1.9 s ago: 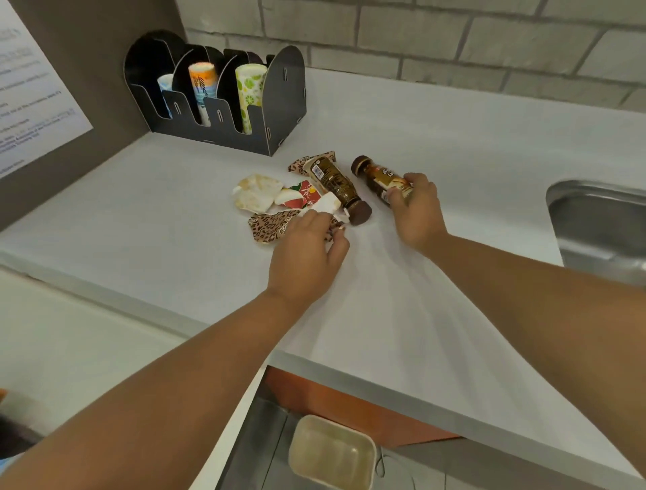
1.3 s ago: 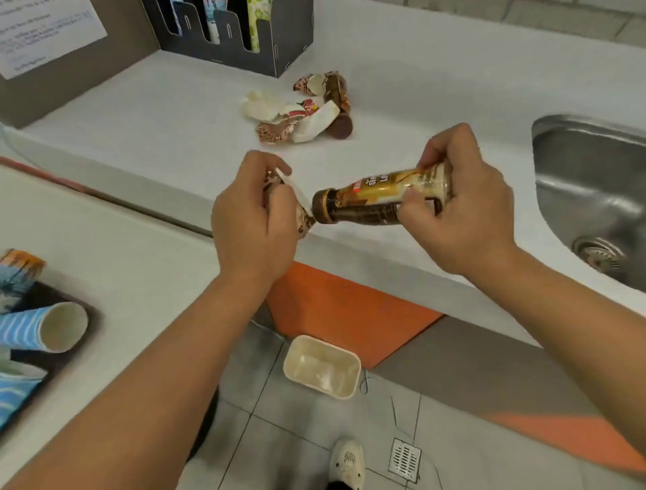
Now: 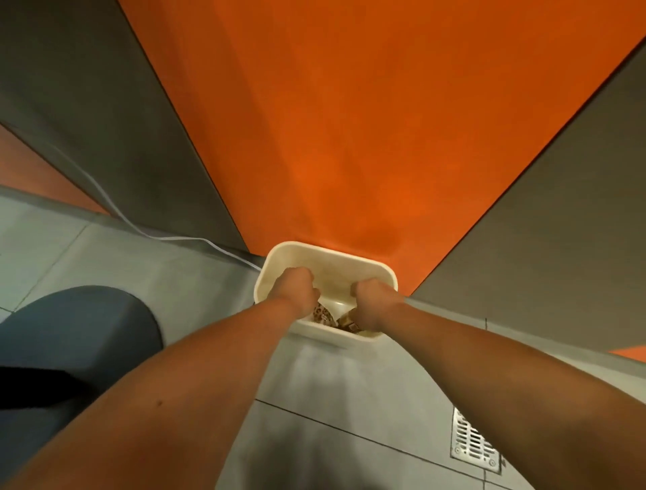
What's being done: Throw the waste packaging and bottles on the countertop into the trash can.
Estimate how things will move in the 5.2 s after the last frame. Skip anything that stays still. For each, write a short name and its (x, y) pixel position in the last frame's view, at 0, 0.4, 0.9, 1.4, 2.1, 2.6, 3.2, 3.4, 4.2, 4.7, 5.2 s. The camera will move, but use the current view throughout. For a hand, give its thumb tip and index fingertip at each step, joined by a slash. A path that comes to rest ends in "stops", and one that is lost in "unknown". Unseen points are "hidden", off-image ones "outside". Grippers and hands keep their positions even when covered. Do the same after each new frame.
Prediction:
flattened leopard-print paper cup: hidden hidden hidden hidden hidden outside (320, 269) (319, 280) (309, 309) stops
flattened white packaging: hidden hidden hidden hidden hidden outside (347, 301) (334, 304) stops
left hand: (318, 287)/(310, 278) (307, 116)/(300, 117) unknown
right hand: (355, 310)/(357, 299) (372, 152)/(363, 136) unknown

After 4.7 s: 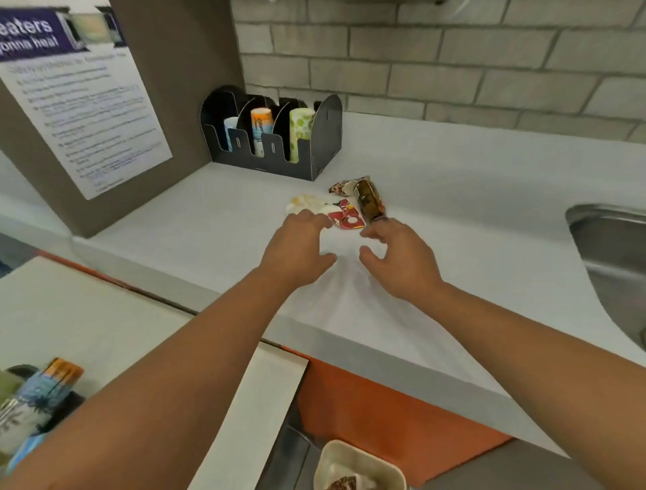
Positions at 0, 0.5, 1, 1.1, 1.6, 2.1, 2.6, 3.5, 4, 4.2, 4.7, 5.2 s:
red and yellow wrapper: (344, 214) (350, 216) (378, 262) (390, 296) (397, 479) (369, 473) outside hidden hidden hidden hidden hidden
dark brown drink bottle with barcode: (369, 202) (376, 206) (417, 243) (421, 270) (396, 489) outside outside stops
crumpled cream paper packaging: (305, 204) (305, 204) (305, 204) (305, 204) (305, 204) (305, 204) (305, 204) (305, 204) (305, 204) (313, 209) (317, 204) (360, 322)
crushed leopard-print cup with white base: (346, 187) (346, 187) (346, 187) (346, 187) (346, 187) (346, 187) (346, 187) (346, 187) (346, 187) (345, 188) (355, 202) (411, 317)
left hand: (340, 252)/(331, 218) (344, 222)/(344, 209) (363, 250)/(358, 243) (367, 283)/(360, 270) (382, 462)/(379, 455) (368, 476)/(367, 464) (356, 476)/(356, 462) (364, 311)/(352, 281) (339, 231)/(312, 200) (331, 221)/(314, 207) (311, 210)/(310, 198) (372, 336)/(352, 294)
right hand: (360, 245)/(360, 229) (372, 227)/(373, 205) (444, 263)/(455, 253) (457, 298)/(467, 289) outside/(411, 486) outside/(374, 486) (369, 488)/(373, 462) (387, 324)/(386, 294) (350, 209)/(354, 184) (345, 198)/(347, 170) (361, 196)/(356, 191) (425, 318)/(425, 310)

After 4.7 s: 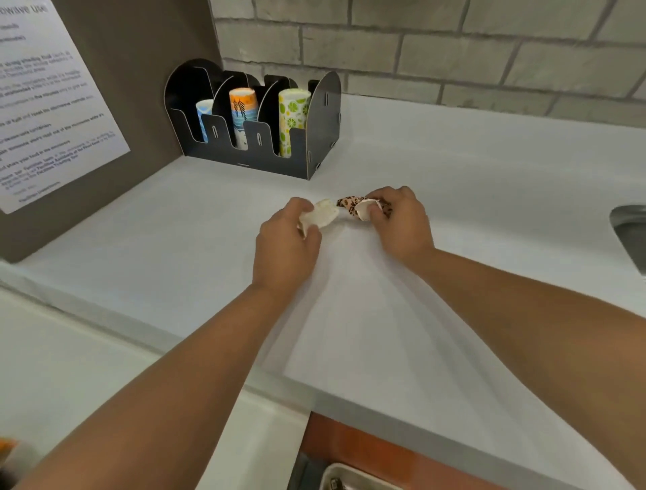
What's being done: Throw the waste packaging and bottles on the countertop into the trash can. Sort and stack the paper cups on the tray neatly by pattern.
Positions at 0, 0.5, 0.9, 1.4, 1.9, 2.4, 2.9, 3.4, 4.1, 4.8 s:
crumpled cream paper packaging: (319, 214) (427, 459) outside outside outside outside outside outside hidden hidden
crushed leopard-print cup with white base: (364, 208) (478, 403) outside outside outside outside outside outside hidden hidden
left hand: (312, 224)/(311, 208) (441, 468)/(406, 399) outside outside outside/(358, 482) outside outside outside outside outside
right hand: (374, 203)/(367, 195) (505, 412)/(497, 391) outside outside outside outside outside outside outside outside

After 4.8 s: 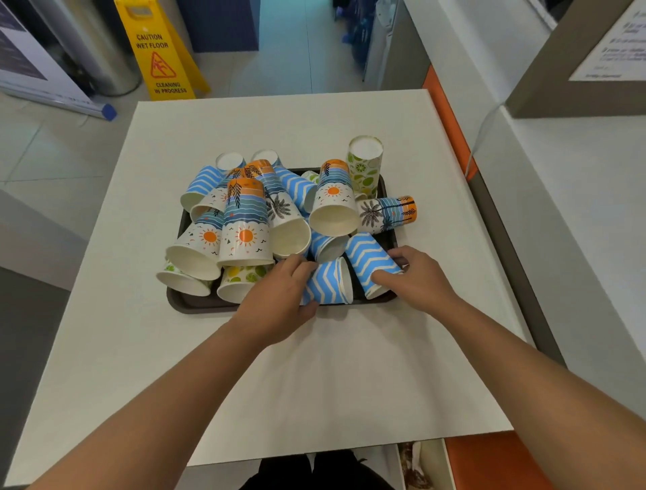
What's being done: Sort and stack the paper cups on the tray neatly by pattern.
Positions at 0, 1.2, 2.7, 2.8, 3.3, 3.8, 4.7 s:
blue wavy-striped paper cup: (327, 282) (371, 253) (348, 269) (348, 269) (348, 269) (348, 269) hidden
blue wavy-striped paper cup: (371, 265) (371, 285) hidden hidden hidden hidden hidden
blue wavy-striped paper cup: (203, 187) (203, 187) (203, 187) (203, 185) (202, 174) (187, 166) (337, 186)
blue wavy-striped paper cup: (298, 189) (298, 189) (298, 189) (298, 189) (289, 183) (285, 166) (348, 266)
left hand: (318, 300)/(319, 264) (380, 257)/(359, 218) (255, 137)/(251, 134) (229, 128)/(225, 125) (210, 183)/(191, 173) (202, 180)/(173, 168) (350, 220)/(325, 157)
right hand: (372, 274)/(384, 253) (387, 288)/(399, 249) (320, 171)/(320, 152) (296, 168)/(296, 148) (289, 199)/(301, 174) (282, 169)/(292, 140) (343, 274)/(356, 242)

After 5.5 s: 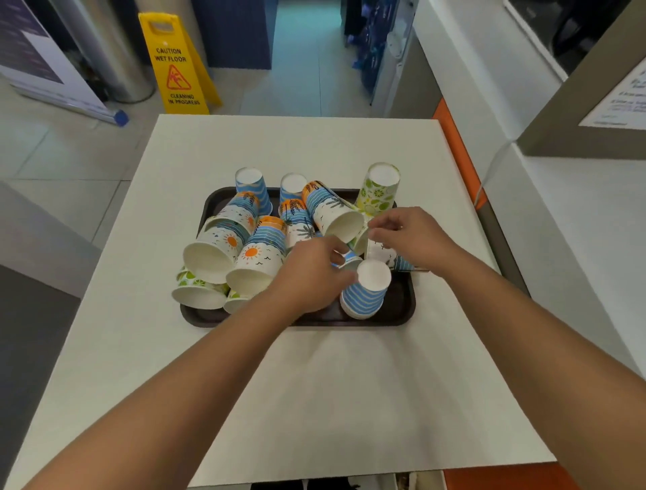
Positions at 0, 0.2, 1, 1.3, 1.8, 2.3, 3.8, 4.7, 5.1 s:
blue wavy-striped paper cup: (349, 261) (349, 261) (338, 250) (343, 238) (385, 247) (366, 289) (357, 282) (357, 282) hidden
blue wavy-striped paper cup: (252, 188) (252, 188) (252, 188) (252, 188) (252, 188) (252, 188) (252, 190) (293, 140) (366, 192)
blue wavy-striped paper cup: (293, 188) (293, 188) (293, 188) (293, 188) (293, 188) (293, 188) (292, 197) (364, 163) (370, 274)
left hand: (357, 272)/(347, 248) (307, 215)/(292, 202) (282, 231)/(258, 218) (284, 230)/(258, 218) (320, 214)/(295, 201) (378, 275)/(375, 256) (261, 187)/(233, 159) (303, 137)/(277, 100) (374, 189)/(356, 140)
right hand: (369, 232)/(367, 228) (338, 250)/(359, 254) (325, 243)/(357, 247) (342, 224)/(371, 236) (376, 281)/(402, 248) (363, 311)/(376, 278) (272, 194)/(287, 156) (341, 151)/(373, 105) (362, 270)/(381, 237)

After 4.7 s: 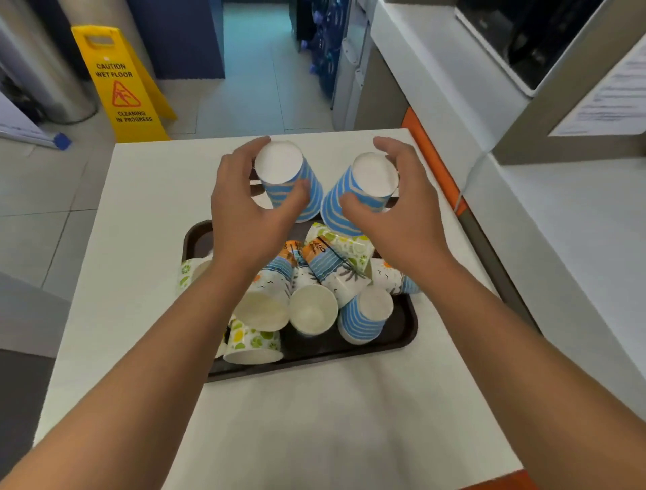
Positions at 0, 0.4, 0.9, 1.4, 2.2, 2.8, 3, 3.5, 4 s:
blue wavy-striped paper cup: (288, 180) (374, 231) (373, 299) (376, 307) (369, 315) stops
blue wavy-striped paper cup: (359, 193) (388, 309) (376, 340) hidden hidden hidden hidden hidden hidden
orange and blue beach-print paper cup: (394, 278) (394, 278) (394, 278) (394, 278) (400, 278) (383, 267) (379, 275) hidden hidden
orange and blue beach-print paper cup: (334, 271) (334, 271) (334, 271) (334, 271) (340, 269) (347, 231) (377, 224) (388, 269) hidden
left hand: (303, 180)/(269, 142) (389, 235)/(363, 183) (388, 311)/(369, 267) (400, 323)/(379, 271) (357, 261)/(322, 237) (360, 221)/(331, 178) (388, 224)/(359, 175) (387, 270)/(369, 227) (302, 270)/(262, 259)
right hand: (345, 193)/(373, 142) (376, 309)/(389, 271) (370, 337)/(383, 292) (380, 338)/(381, 294) (413, 286)/(423, 255) (376, 282)/(385, 237) (376, 287)/(390, 237) (393, 264)/(398, 211) (309, 260)/(318, 246)

